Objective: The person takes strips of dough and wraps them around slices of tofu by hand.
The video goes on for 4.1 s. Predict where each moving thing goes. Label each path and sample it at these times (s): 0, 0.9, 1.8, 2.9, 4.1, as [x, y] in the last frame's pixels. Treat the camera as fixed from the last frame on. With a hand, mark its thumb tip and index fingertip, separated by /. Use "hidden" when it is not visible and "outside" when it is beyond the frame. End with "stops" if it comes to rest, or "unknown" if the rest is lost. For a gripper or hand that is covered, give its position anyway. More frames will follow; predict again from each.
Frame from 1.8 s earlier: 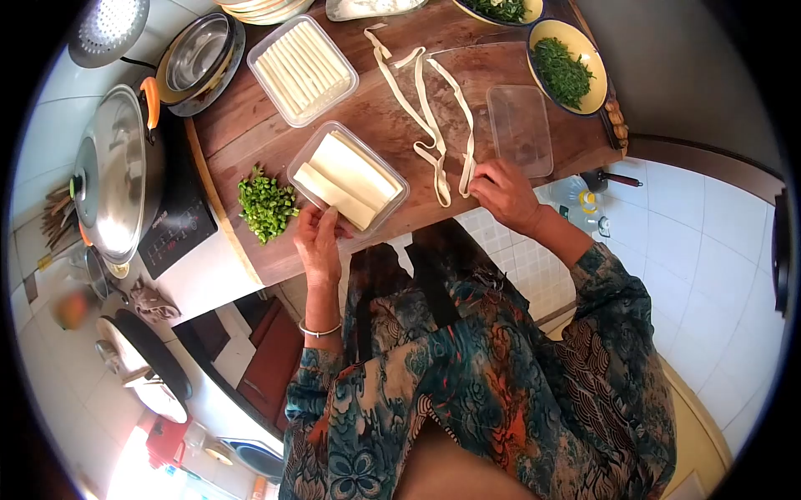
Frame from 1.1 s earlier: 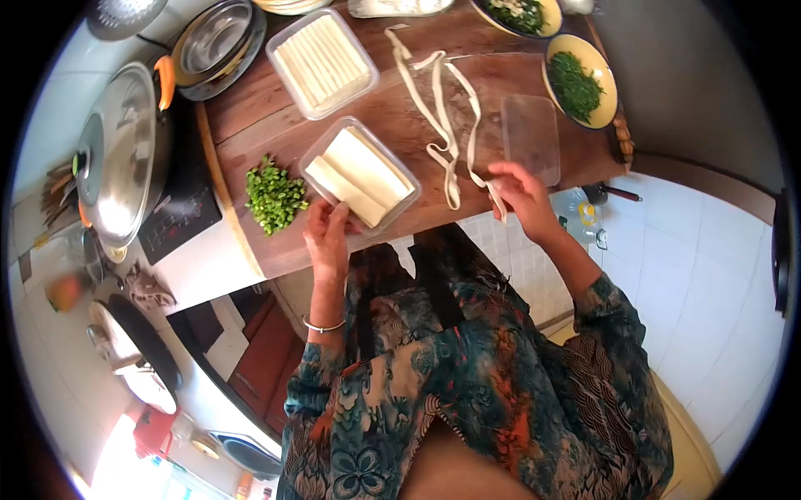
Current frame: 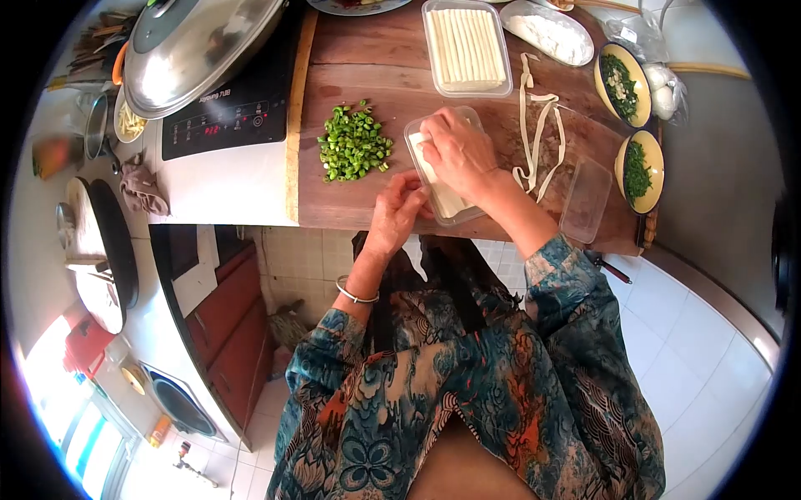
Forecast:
flat pale dough strip: [428, 169] [451, 170] [486, 226] [500, 206] [495, 189]
left hand: [426, 187]/[427, 176] [429, 189]/[429, 178] [492, 258]/[491, 245] [479, 249]/[482, 247] [503, 205]/[509, 196]
right hand: [427, 142]/[430, 130] [468, 173]/[469, 163] [506, 228]/[498, 217] [554, 161]/[540, 152] [527, 189]/[503, 174]

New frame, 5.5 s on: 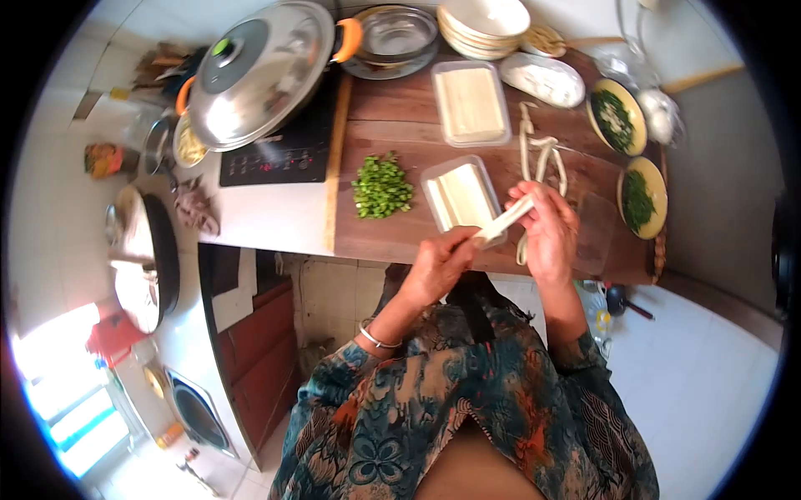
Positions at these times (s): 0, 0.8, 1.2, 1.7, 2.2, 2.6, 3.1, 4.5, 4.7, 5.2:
flat pale dough strip: [504, 220] [509, 222] [509, 222] [505, 222] [495, 233] [498, 232] [501, 249] [509, 231] [515, 227] [519, 223]
left hand: [476, 242]/[481, 237] [463, 252]/[466, 248] [456, 253]/[459, 250] [450, 254]/[453, 252] [459, 260]/[464, 261] [469, 257]/[474, 260] [486, 268]/[489, 269] [499, 243]/[504, 248] stops
right hand: [542, 189]/[526, 183] [563, 187]/[543, 181] [566, 185]/[546, 178] [558, 186]/[545, 177] [528, 200]/[525, 190] [546, 200]/[538, 198] [511, 230]/[499, 230] [521, 215]/[514, 207] [527, 209]/[522, 198] [535, 200]/[523, 195]

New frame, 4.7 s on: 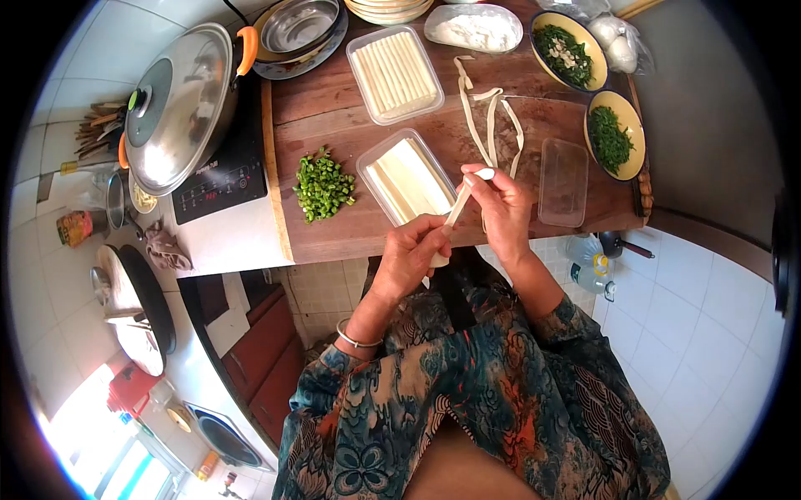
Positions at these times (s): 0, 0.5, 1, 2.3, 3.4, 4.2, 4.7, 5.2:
flat pale dough strip: [461, 201] [465, 196] [477, 189] [489, 166] [446, 199] [453, 194] [452, 185] [430, 158]
left hand: [447, 228]/[455, 229] [448, 226]/[452, 227] [437, 240]/[441, 242] [407, 262]/[413, 263] [418, 271]/[425, 271] [367, 299]/[375, 296] [358, 304]/[366, 300] [370, 282]/[379, 274]
right hand: [470, 178]/[463, 167] [477, 165]/[464, 162] [516, 132]/[504, 126] [569, 61]/[554, 54] [441, 212]/[429, 214] [511, 112]/[501, 115] [508, 102]/[503, 93] [468, 78]/[458, 93]

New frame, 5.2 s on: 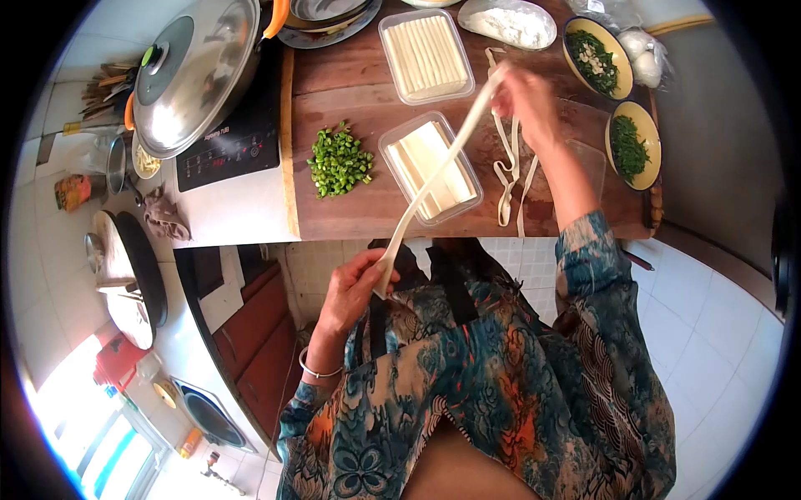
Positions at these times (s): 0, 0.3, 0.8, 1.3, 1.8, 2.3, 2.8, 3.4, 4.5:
flat pale dough strip: [458, 142] [448, 145] [455, 177] [461, 159] [428, 140] [430, 143] [447, 179] [480, 163] [485, 167]
left hand: [382, 264]/[391, 257] [395, 275]/[407, 262] [388, 298]/[399, 289] [337, 314]/[347, 308] [389, 266]/[393, 233] [405, 262]/[408, 244] [387, 271]/[391, 265] [362, 280]/[362, 274] [353, 275]/[358, 263]
right hand: [503, 68]/[491, 81] [468, 184]/[461, 202] [465, 151]/[450, 156] [519, 83]/[509, 82] [461, 172]/[454, 175] [413, 214]/[405, 214] [458, 155]/[447, 153] [523, 112]/[514, 108] [559, 105]/[550, 100]

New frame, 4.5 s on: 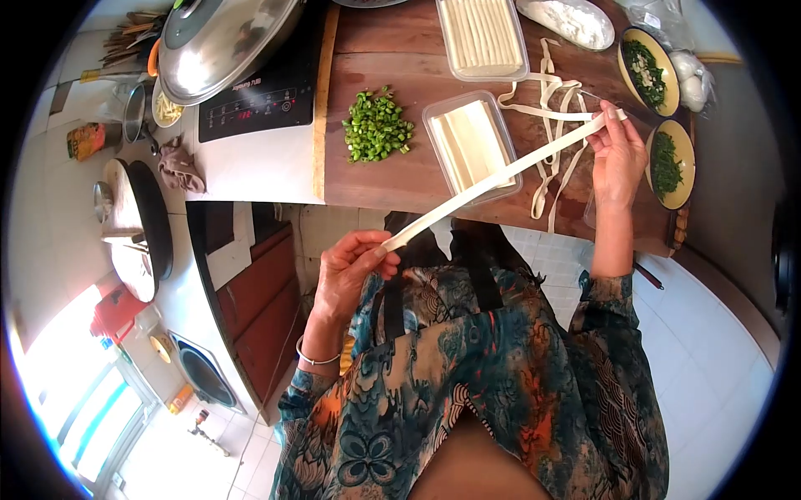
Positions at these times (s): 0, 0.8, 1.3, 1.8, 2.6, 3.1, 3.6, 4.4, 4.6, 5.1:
flat pale dough strip: [536, 156] [517, 149] [524, 155] [546, 151] [577, 145] [563, 156] [557, 166] [530, 167] [538, 153] [537, 158]
left hand: [381, 247]/[388, 235] [377, 232]/[384, 219] [384, 217]/[377, 184] [515, 194]/[527, 196] [495, 203]/[498, 204] [484, 216]/[492, 199] [546, 168]/[547, 168] [519, 178]/[529, 183] [519, 181]/[526, 188] [514, 189]/[519, 194]
right hand: [612, 110]/[604, 103] [558, 172]/[549, 165] [432, 245]/[433, 229] [573, 128]/[555, 122] [626, 121]/[611, 106] [604, 130]/[596, 119] [572, 149]/[564, 140] [529, 179]/[509, 184] [530, 175]/[516, 175] [543, 157]/[530, 155]

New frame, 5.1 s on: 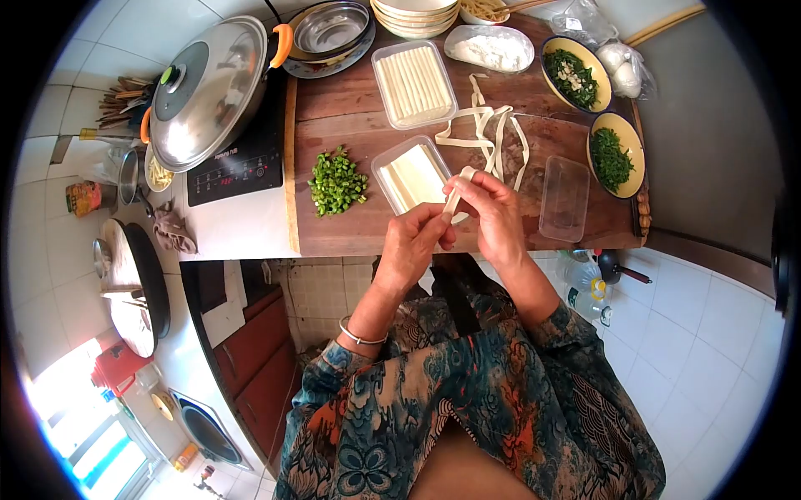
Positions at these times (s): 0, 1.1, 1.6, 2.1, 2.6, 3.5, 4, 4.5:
flat pale dough strip: [461, 182] [507, 176] [509, 165] [480, 188] [470, 207] [449, 191] stops
left hand: [446, 214]/[454, 217] [438, 242]/[446, 240] [428, 245]/[434, 242] [419, 236]/[427, 231] [438, 207]/[445, 190] [438, 200]/[444, 195] stops
right hand: [462, 180]/[453, 181] [556, 104]/[539, 101] [567, 96]/[553, 87] [500, 122]/[486, 120] [477, 179]/[470, 171] [459, 172]/[454, 160] [446, 174]/[442, 160] [450, 166]/[448, 154]

